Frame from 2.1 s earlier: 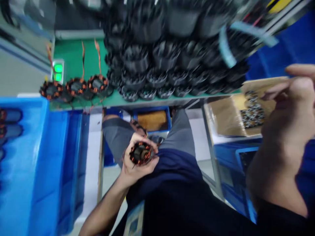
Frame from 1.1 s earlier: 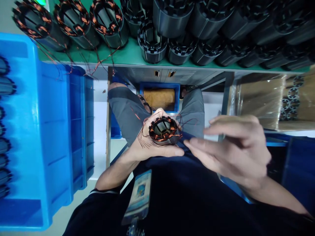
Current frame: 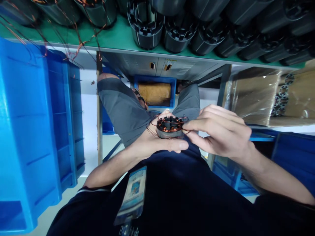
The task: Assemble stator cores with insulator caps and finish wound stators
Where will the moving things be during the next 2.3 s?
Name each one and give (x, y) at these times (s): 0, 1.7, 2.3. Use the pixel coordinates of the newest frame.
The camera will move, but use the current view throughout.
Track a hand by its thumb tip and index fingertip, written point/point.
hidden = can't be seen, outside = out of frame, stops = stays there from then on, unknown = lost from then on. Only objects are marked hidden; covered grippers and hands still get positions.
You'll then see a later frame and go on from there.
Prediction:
copper-wound stator: (170, 127) (167, 131) (143, 106)
left hand: (190, 152)/(177, 129) (189, 167)/(177, 116) (153, 103)/(156, 104)

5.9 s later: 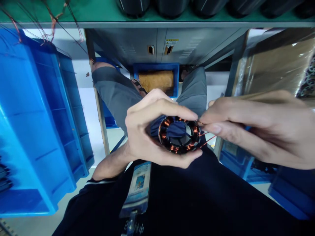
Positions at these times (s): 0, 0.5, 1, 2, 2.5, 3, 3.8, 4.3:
copper-wound stator: (179, 134) (188, 124) (193, 131) (162, 119) (147, 113) (163, 121) (149, 95) hidden
cutting pliers with light blue handles: hidden hidden hidden hidden hidden (277, 81) (217, 63) (183, 112)
left hand: (207, 152)/(197, 119) (176, 160)/(184, 127) (198, 137)/(208, 124) unknown
right hand: (208, 130)/(206, 139) (204, 125)/(212, 138) (233, 122)/(216, 120) unknown

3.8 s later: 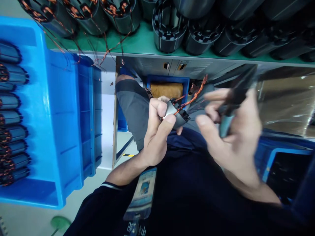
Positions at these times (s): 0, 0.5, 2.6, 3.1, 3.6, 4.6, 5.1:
copper-wound stator: (174, 114) hidden hidden hidden hidden (164, 116) (163, 117)
cutting pliers with light blue handles: (235, 100) (199, 129) hidden hidden hidden (194, 127) (191, 124)
right hand: (198, 118)/(201, 107) (199, 141)/(183, 121) unknown

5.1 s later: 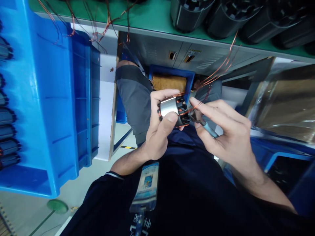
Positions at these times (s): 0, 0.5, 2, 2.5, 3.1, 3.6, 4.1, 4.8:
copper-wound stator: (172, 110) (174, 113) outside outside outside stops
cutting pliers with light blue handles: (202, 121) (201, 121) hidden (177, 123) (161, 135) (200, 114) (309, 97) (236, 107)
copper-wound stator: outside outside outside outside outside hidden (178, 123) (179, 103)
left hand: (170, 118)/(176, 95) (176, 119)/(170, 101) (16, 99)/outside (7, 85)/outside outside unknown
right hand: (197, 125)/(190, 98) (193, 124)/(186, 109) unknown

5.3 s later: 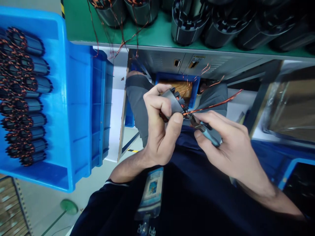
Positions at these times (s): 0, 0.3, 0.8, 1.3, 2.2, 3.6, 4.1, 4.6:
cutting pliers with light blue handles: (203, 128) (202, 129) (178, 98) (185, 91) (256, 105) (204, 120) (202, 122) (194, 111)
copper-wound stator: (175, 107) (173, 107) (166, 96) (173, 102) (169, 110) hidden (178, 113) (172, 110)
right hand: (199, 132)/(187, 122) (195, 132)/(185, 124) (170, 102)/(173, 103) (176, 100)/(177, 102) (243, 84)/(233, 97) (200, 123)/(188, 100) (199, 124)/(188, 104) (190, 114)/(180, 99)

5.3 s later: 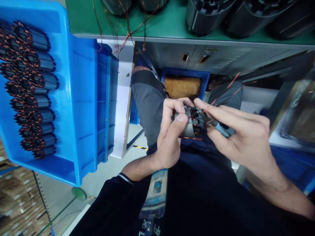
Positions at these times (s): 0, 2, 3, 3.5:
cutting pliers with light blue handles: (215, 123) (179, 123) (259, 114) (262, 125)
copper-wound stator: (190, 123) (47, 98) stops
copper-wound stator: (117, 5) (117, 5) (186, 133) (181, 118)
left hand: (186, 113)/(183, 117) (74, 30)/outside (195, 154)/(204, 124) (183, 131)/(173, 125)
right hand: (208, 124)/(194, 101) (174, 126)/(171, 117) (196, 129)/(197, 110) (194, 121)/(194, 122)

